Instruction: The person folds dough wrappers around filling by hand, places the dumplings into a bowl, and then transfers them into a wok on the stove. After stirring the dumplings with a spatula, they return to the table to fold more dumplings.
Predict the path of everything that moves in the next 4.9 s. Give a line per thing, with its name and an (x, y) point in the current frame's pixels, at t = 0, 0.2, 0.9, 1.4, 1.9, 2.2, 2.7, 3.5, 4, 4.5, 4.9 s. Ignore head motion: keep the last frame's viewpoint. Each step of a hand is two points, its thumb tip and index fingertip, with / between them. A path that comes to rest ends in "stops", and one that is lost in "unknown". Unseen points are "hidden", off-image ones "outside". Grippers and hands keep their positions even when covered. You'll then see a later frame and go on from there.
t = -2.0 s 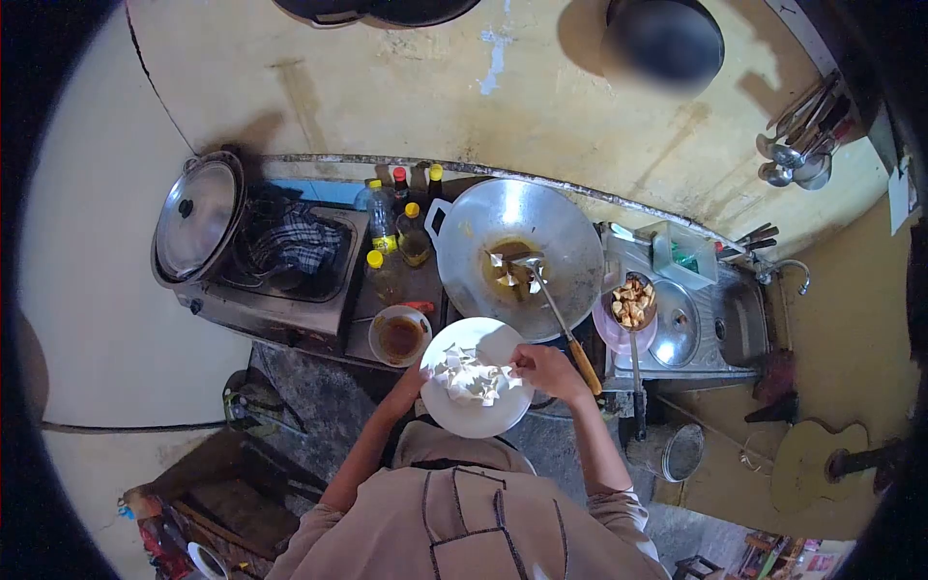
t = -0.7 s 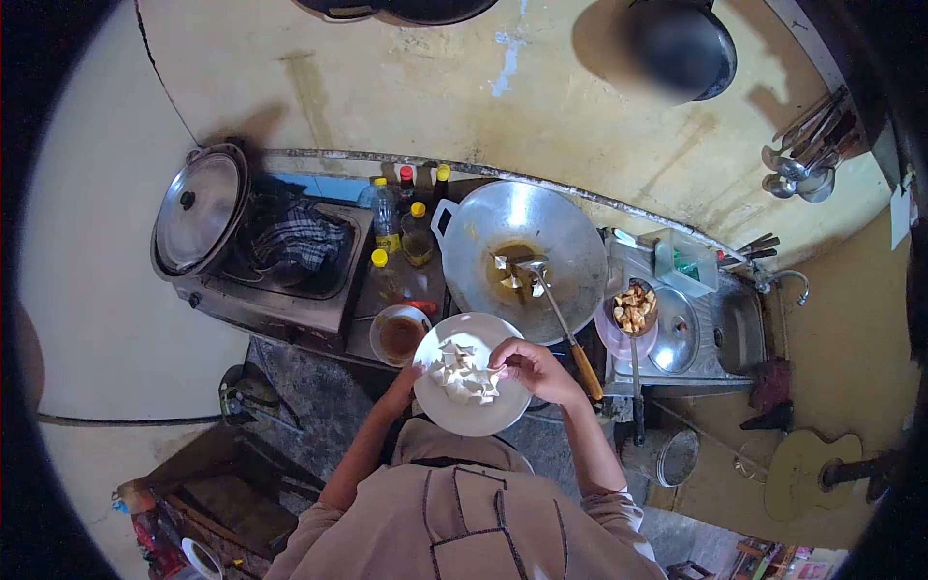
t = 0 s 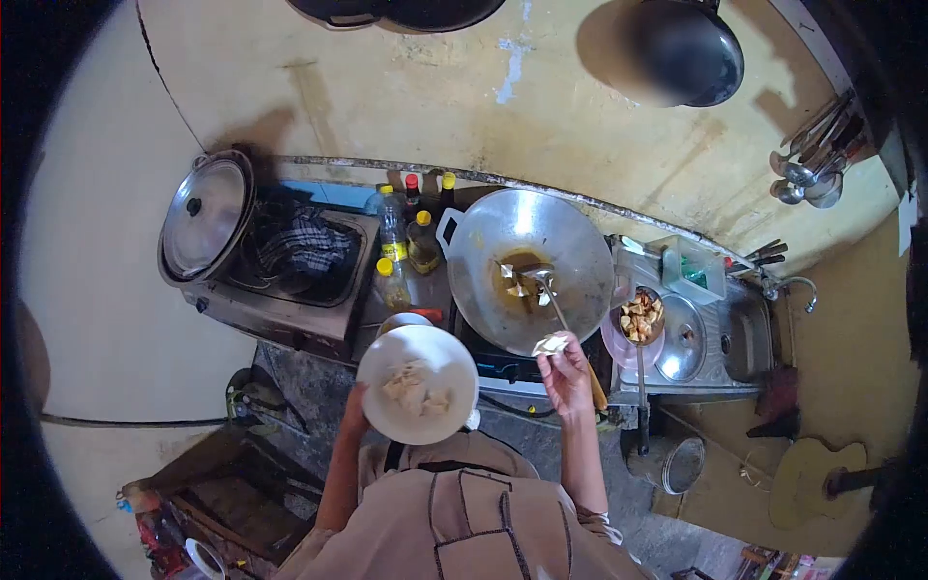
white shallow bowl: (418, 384) (386, 385) (468, 375) (470, 378) (461, 383) (458, 377) (458, 373) (449, 381) (442, 385) (456, 378) (463, 369)
flat white dough wrapper: (551, 345) (550, 342) (495, 352) hidden hidden hidden hidden (480, 368) (477, 374) (485, 364) (491, 351)
white folded dumpling: hidden hidden hidden hidden hidden hidden (484, 387) (543, 311) (521, 314) (518, 300) (518, 300)
left hand: (363, 380)/(382, 374) (339, 387)/(357, 378) (423, 354)/(436, 347) (424, 362)/(431, 347) (411, 368)/(426, 359) (407, 367)/(424, 360) (405, 367)/(424, 363) (395, 374)/(413, 367) (389, 380)/(407, 377) (400, 371)/(417, 365) (413, 373)/(421, 357)
right hand: (556, 353)/(558, 336) (553, 349)/(557, 333) (511, 362)/(510, 351) (493, 396)/(486, 382) (483, 404)/(474, 387) (489, 390)/(485, 376) (487, 388)/(486, 378) (550, 312)/(551, 309) (529, 307)/(533, 307) (503, 364)/(502, 353) (472, 405)/(481, 380)

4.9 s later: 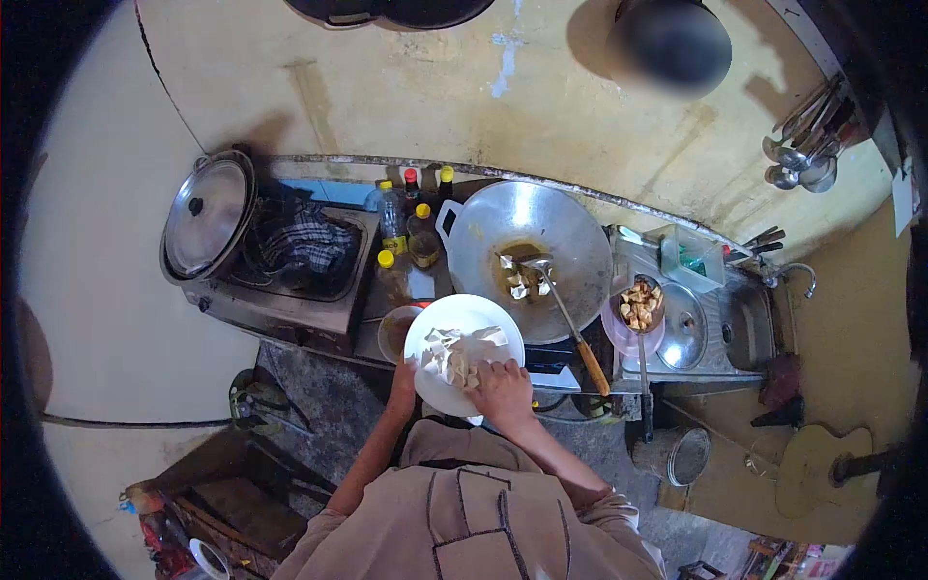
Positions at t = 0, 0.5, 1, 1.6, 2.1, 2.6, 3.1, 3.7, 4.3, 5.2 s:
white shallow bowl: (464, 355) (464, 361) (428, 374) (399, 368) (443, 337) (505, 344) (497, 355) (491, 361) (451, 365) (456, 352)
flat white dough wrapper: (492, 336) (494, 344) (461, 344) (426, 345) (476, 318) (502, 332) (525, 345) (525, 348) (508, 343) (484, 336)
white folded dumpling: hidden (472, 381) (547, 255) (505, 245) (507, 251) (510, 259) stops
white folded dumpling: hidden hidden hidden hidden hidden hidden hidden (477, 351) (576, 265) (557, 268)
left hand: (415, 360)/(422, 345) (416, 363)/(422, 349) (378, 386)/(395, 382) (351, 382)/(367, 373) (395, 344)/(408, 337) (459, 340)/(466, 326) (447, 347)/(454, 336) (448, 364)/(459, 357) (397, 366)/(411, 358) (404, 354)/(419, 351)
right hand: (474, 391)/(482, 366) (480, 389)/(489, 378) (552, 260)/(557, 256) (532, 239)/(533, 236) (521, 245)/(518, 237) (490, 362)/(484, 335) (483, 377)/(474, 363) (477, 363)/(477, 348) (575, 269)/(579, 262) (540, 301)/(537, 289)

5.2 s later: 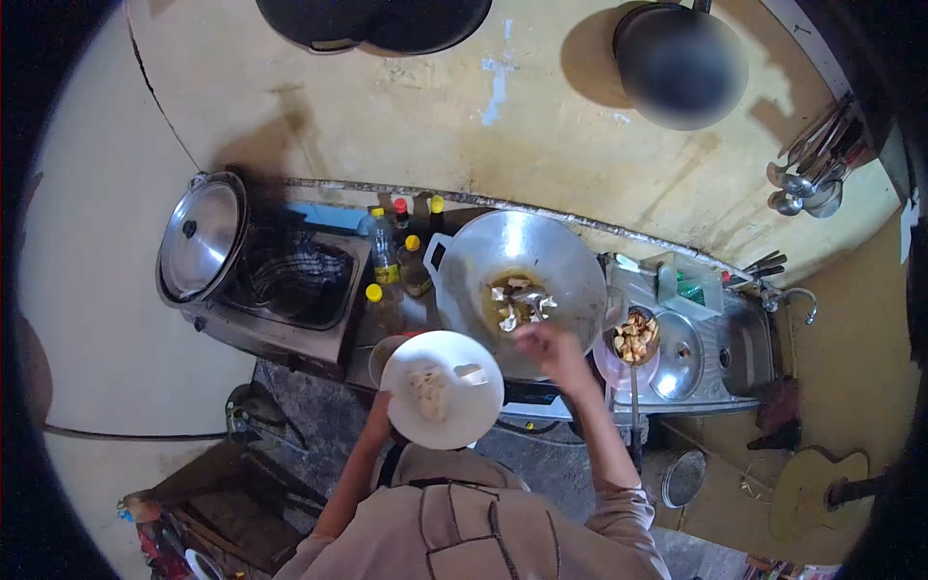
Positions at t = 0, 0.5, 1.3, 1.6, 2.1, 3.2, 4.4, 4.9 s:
white shallow bowl: (442, 390) (471, 388) (414, 403) (404, 398) (444, 389) (471, 404) (431, 400) (430, 401)
flat white dough wrapper: (471, 374) (493, 368) (440, 385) (429, 382) (472, 373) hidden (463, 387) (461, 388)
white folded dumpling: hidden (463, 395) (534, 342) (499, 311) (490, 320) (490, 320) hidden hidden
white folded dumpling: hidden hidden hidden hidden hidden (451, 386) (513, 352) (512, 346)
left hand: (390, 391)/(406, 387) (426, 403)/(428, 374) (364, 412)/(379, 402) (356, 407)/(366, 397) (393, 392)/(409, 380) (422, 393)/(436, 393) (380, 397)/(393, 391) (379, 397)/(392, 394)
right hand: (524, 349)/(521, 337) (462, 405)/(481, 388) (532, 352)/(541, 344) (499, 316)/(503, 316) (501, 364)/(497, 353) (467, 394)/(461, 376) (511, 344)/(522, 337) (524, 333)/(524, 336)

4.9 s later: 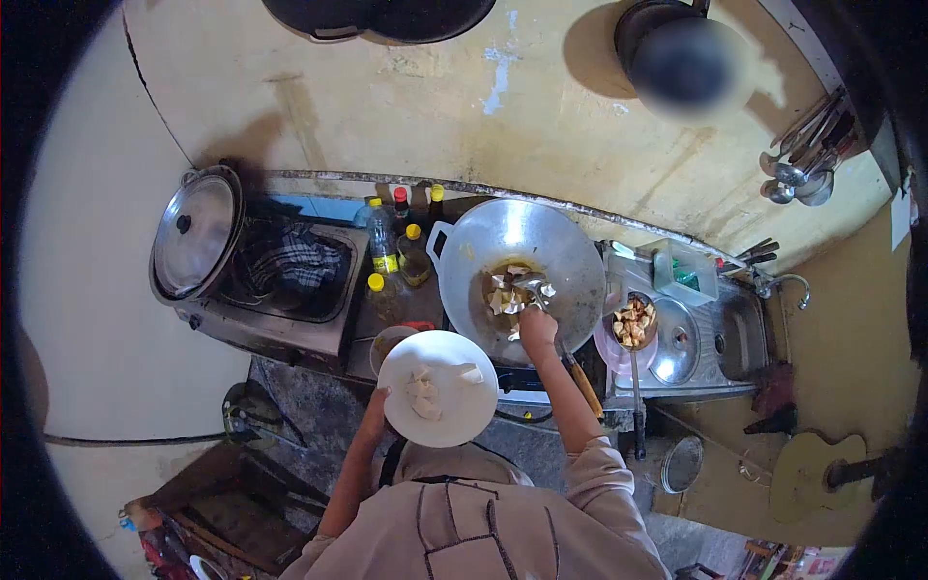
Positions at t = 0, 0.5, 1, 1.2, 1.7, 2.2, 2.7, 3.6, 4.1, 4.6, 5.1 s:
white shallow bowl: (438, 389) (444, 387) (459, 390) (462, 383) (463, 381) (459, 385) (403, 389) (478, 381) (479, 394) (450, 399) (439, 383)
flat white dough wrapper: (468, 374) (472, 371) (478, 368) (481, 367) (487, 364) hidden hidden hidden hidden (483, 390) (472, 372)
white folded dumpling: hidden hidden hidden hidden (444, 400) (472, 389) (560, 279) (549, 280) (549, 280) hidden hidden
white folded dumpling: hidden hidden hidden hidden hidden hidden hidden (458, 365) (461, 379) (514, 266) (500, 250)
left hand: (387, 386)/(399, 383) (390, 384)/(409, 377) (414, 384)/(419, 369) (417, 390)/(420, 370) (415, 394)/(415, 370) (412, 389)/(417, 372) (350, 405)/(362, 402) (429, 379)/(435, 363) (429, 391)/(444, 386) (400, 398)/(414, 390) (384, 387)/(400, 381)
right hand: (527, 319)/(527, 322) (495, 358)/(487, 345) (482, 381)/(484, 365) (463, 402)/(470, 382) (444, 412)/(456, 390) (471, 397)/(478, 380) (561, 285)/(566, 276) (476, 373)/(471, 353) (477, 384)/(470, 375) (516, 267)/(517, 265) (509, 252)/(504, 250)

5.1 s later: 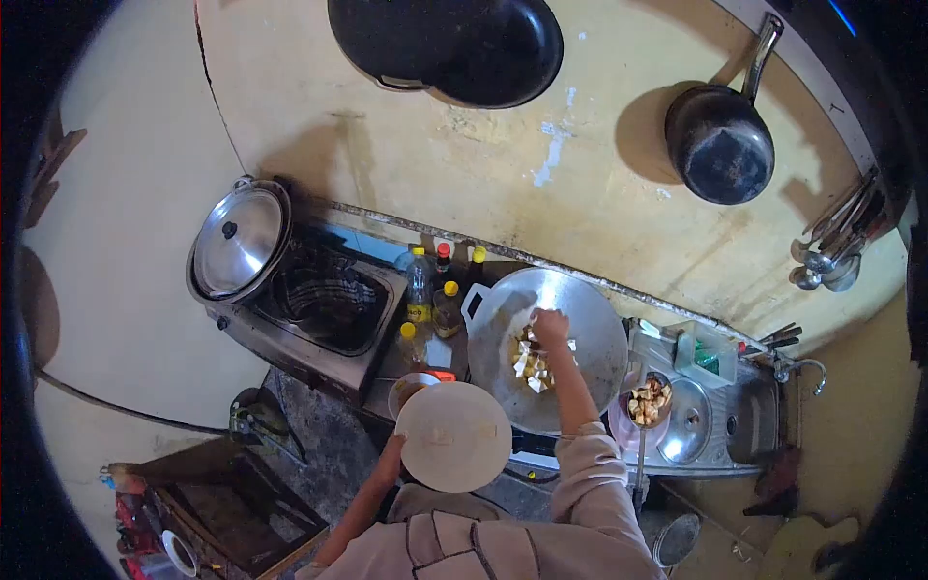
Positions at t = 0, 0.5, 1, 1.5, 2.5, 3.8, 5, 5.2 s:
white shallow bowl: (452, 436) (494, 432) (503, 444) (498, 438) (438, 435) (434, 423) stops
flat white dough wrapper: (486, 432) (499, 433) (512, 433) (525, 434) (470, 425) (465, 413) stops
white folded dumpling: (442, 435) (478, 423) (477, 431) (476, 438) (559, 311) hidden hidden hidden
left hand: (400, 432)/(416, 428) (451, 423)/(466, 423) (459, 431)/(467, 423) (452, 428)/(463, 426) (383, 436)/(398, 438) (383, 419)/(398, 414) stops
right hand: (540, 322)/(535, 318) (500, 433)/(497, 413) (486, 447)/(497, 428) (475, 449)/(485, 429) (566, 315)/(560, 308) (590, 477)/(609, 476) (574, 450)/(576, 459) (566, 460)/(569, 465)

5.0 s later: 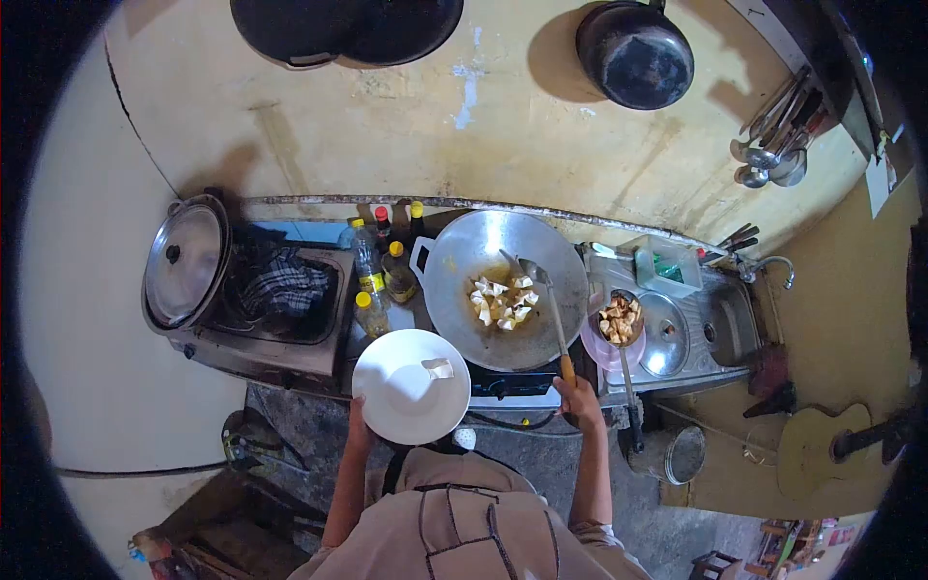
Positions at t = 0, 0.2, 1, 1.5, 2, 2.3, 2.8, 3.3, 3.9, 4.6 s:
white shallow bowl: (412, 386) (410, 389) (404, 388) (403, 393) (405, 394) (404, 393) (403, 390) (393, 392) (379, 443) outside
metal spatula with wooden handle: (560, 336) (554, 345) (534, 360) (535, 319) (554, 331) (559, 324) (564, 351) (535, 331) (522, 378) (471, 484)
flat white dough wrapper: (438, 368) (435, 371) (429, 371) (429, 374) (430, 376) (430, 376) (429, 371) (419, 374) (404, 424) (326, 579)
left hand: (358, 394)/(375, 384) (365, 398)/(375, 386) (353, 397)/(370, 385) (352, 402)/(368, 389) (354, 400)/(369, 390) (354, 400)/(368, 390) (354, 398)/(367, 388) (344, 403)/(359, 391) (332, 457)/(345, 443) outside
right hand: (556, 379)/(561, 388) (551, 390)/(556, 395) (557, 411)/(558, 421) (539, 375)/(557, 373) (560, 383)/(575, 380) (559, 370)/(565, 377) (560, 397)/(564, 404) (531, 377)/(550, 379) (545, 390)/(572, 378) (371, 562)/(366, 563)

